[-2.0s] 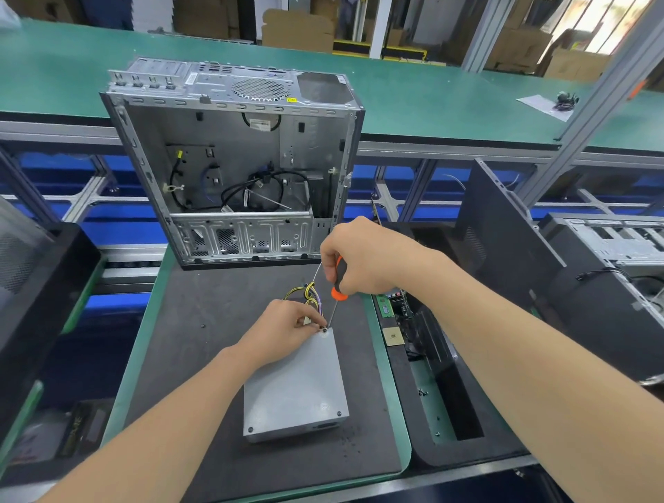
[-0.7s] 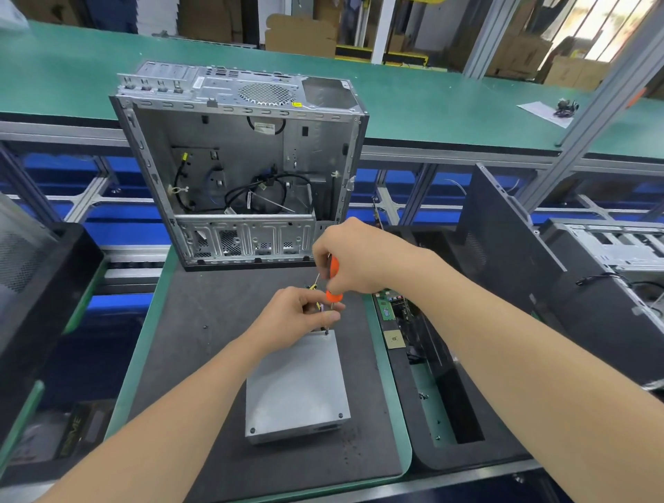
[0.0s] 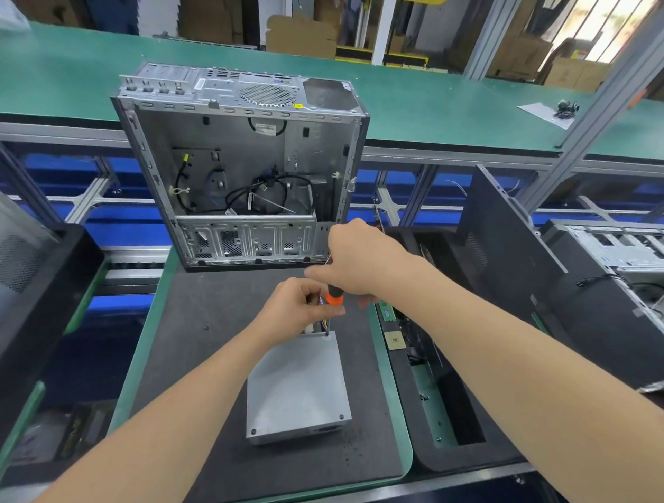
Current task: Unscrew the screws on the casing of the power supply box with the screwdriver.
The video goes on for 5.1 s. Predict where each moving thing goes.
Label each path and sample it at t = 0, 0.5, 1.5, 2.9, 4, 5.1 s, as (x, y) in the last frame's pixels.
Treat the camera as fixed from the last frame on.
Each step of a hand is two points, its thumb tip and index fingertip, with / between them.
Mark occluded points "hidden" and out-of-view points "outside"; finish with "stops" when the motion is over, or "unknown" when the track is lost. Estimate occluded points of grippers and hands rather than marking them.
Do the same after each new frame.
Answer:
orange and black screwdriver: (335, 298) (337, 295) (282, 296) (272, 318) (247, 398) (247, 404)
left hand: (341, 308)/(329, 310) (332, 332)/(327, 335) (204, 344)/(221, 346) (205, 367)/(220, 343) (250, 414)/(254, 420) (255, 405)/(264, 415)
right hand: (312, 264)/(341, 262) (342, 286)/(333, 286) (287, 291)/(279, 286) (270, 316)/(271, 303) (232, 381)/(244, 375) (213, 373)/(252, 370)

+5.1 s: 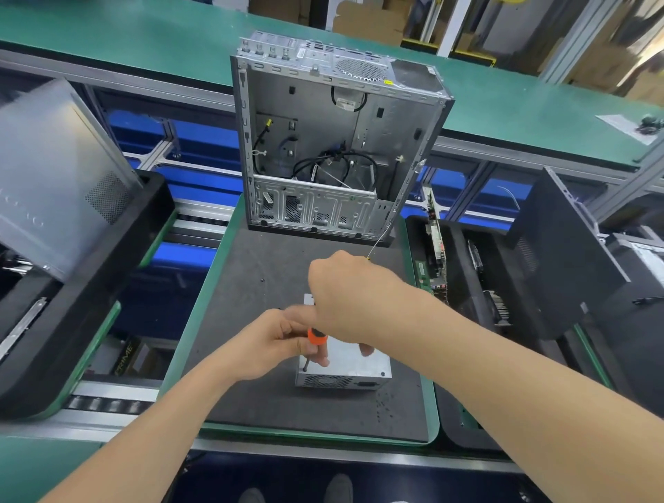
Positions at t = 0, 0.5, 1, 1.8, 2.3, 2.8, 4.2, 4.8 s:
left hand: (314, 343)/(329, 347) (314, 348)/(321, 348) (311, 357)/(317, 367) (313, 353)/(323, 358) (312, 356)/(321, 362) (311, 359)/(318, 363) (308, 361)/(318, 365) (309, 360)/(323, 365)
right hand: (295, 301)/(331, 303) (330, 322)/(323, 326) (285, 337)/(302, 315) (330, 313)/(313, 326) (287, 310)/(318, 308) (328, 334)/(314, 334) (301, 302)/(322, 302) (300, 326)/(315, 326)

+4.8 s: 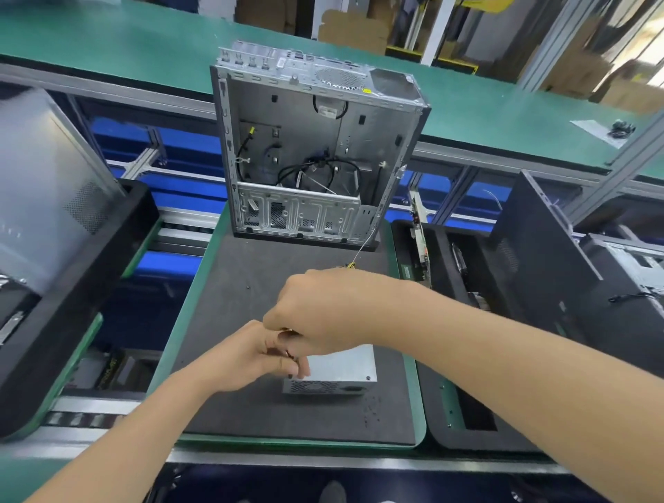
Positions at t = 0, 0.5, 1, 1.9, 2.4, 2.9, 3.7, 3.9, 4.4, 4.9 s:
orange and black screwdriver: hidden (296, 348) (297, 325) (296, 340) stops
left hand: (294, 365)/(307, 370) (294, 361)/(306, 366) (292, 360)/(304, 365) (293, 351)/(305, 352) (297, 359)/(301, 355) (298, 349)/(309, 336) (300, 353)/(307, 338) (298, 349)/(304, 339) (304, 354)/(300, 343) (289, 384)/(296, 372)
right hand: (281, 332)/(296, 331) (292, 310)/(312, 311) (279, 330)/(304, 323) (315, 332)/(299, 342) (265, 295)/(309, 299) (301, 331)/(286, 319) (291, 314)/(302, 310) (298, 328)/(287, 326) (236, 301)/(302, 300) (292, 328)/(289, 322)

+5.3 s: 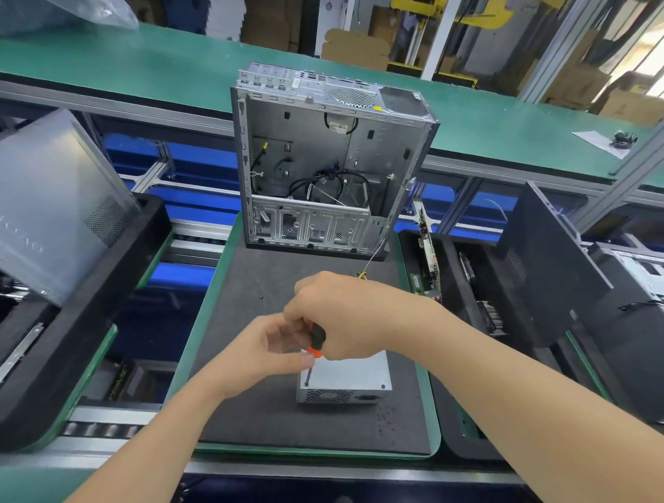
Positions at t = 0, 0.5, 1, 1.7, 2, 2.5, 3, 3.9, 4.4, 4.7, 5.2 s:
orange and black screwdriver: (314, 349) (309, 361) (315, 345) (337, 299) (360, 305) (387, 304) (420, 346) (405, 359) (406, 355) (399, 354) (407, 366)
small black screw: (307, 384) (306, 384) (307, 383) (282, 336) (276, 325) (276, 329) stops
left hand: (315, 360)/(313, 351) (331, 359)/(320, 325) (308, 394)/(310, 382) (268, 330)/(268, 331) (271, 334)/(273, 329) (274, 313)/(282, 302) (393, 361)/(409, 357) (397, 365)/(417, 368) (392, 362)/(402, 370) (392, 365)/(402, 370) (403, 369)/(408, 378)
right hand: (325, 337)/(310, 343) (275, 303)/(325, 306) (309, 319)/(321, 311) (335, 282)/(344, 275) (357, 286)/(365, 282) (385, 286)/(391, 282) (413, 323)/(427, 322) (411, 353)/(405, 344) (398, 320)/(433, 323) (399, 346)/(409, 341) (377, 333)/(420, 336)

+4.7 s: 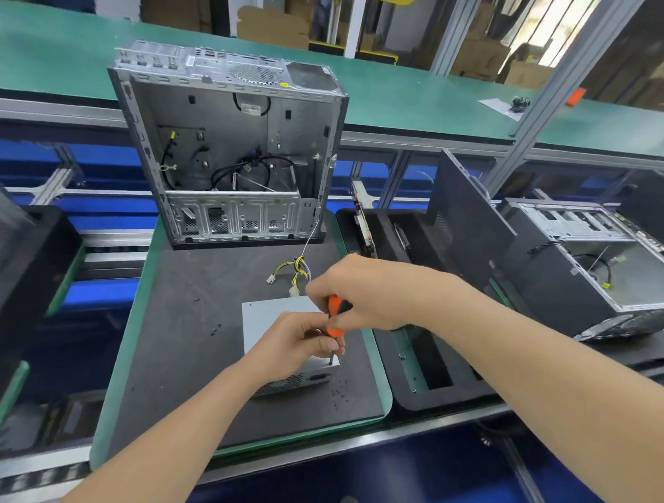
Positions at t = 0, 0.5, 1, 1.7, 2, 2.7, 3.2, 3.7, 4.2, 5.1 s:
orange and black screwdriver: (335, 329) (342, 338) (341, 332) hidden hidden (347, 336) (349, 332) (348, 327) stops
left hand: (334, 341)/(342, 343) (342, 342)/(348, 349) (344, 340)/(357, 344) (344, 343)/(346, 360) (352, 342)/(353, 352) (352, 346)/(356, 351) (350, 344)/(353, 348) (349, 337)/(356, 322) (339, 330)/(347, 325) (343, 324)/(355, 321)
right hand: (331, 320)/(339, 314) (305, 312)/(347, 307) (344, 322)/(355, 307) (341, 307)/(353, 306) (341, 329)/(354, 320) (340, 314)/(356, 314) (333, 285)/(372, 290) (355, 319)/(354, 308) (325, 295)/(351, 282) (341, 329)/(338, 307)

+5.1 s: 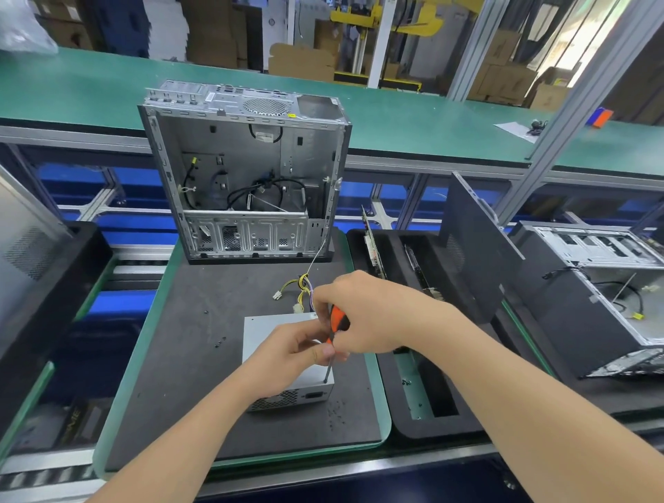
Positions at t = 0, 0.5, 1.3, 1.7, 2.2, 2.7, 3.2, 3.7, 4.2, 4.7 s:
left hand: (335, 341)/(346, 339) (328, 346)/(343, 340) (331, 343)/(346, 342) (329, 342)/(342, 340) (330, 343)/(342, 341) (330, 344)/(342, 341) (334, 342)/(344, 342) (326, 386)/(329, 378) (331, 380)/(329, 377) (337, 358)/(343, 358)
right hand: (327, 345)/(326, 323) (322, 320)/(341, 314) (297, 299)/(342, 309) (335, 331)/(329, 323) (295, 289)/(344, 297) (335, 336)/(328, 325) (296, 291)/(342, 300) (342, 331)/(330, 328) (343, 334)/(334, 330) (299, 306)/(343, 297)

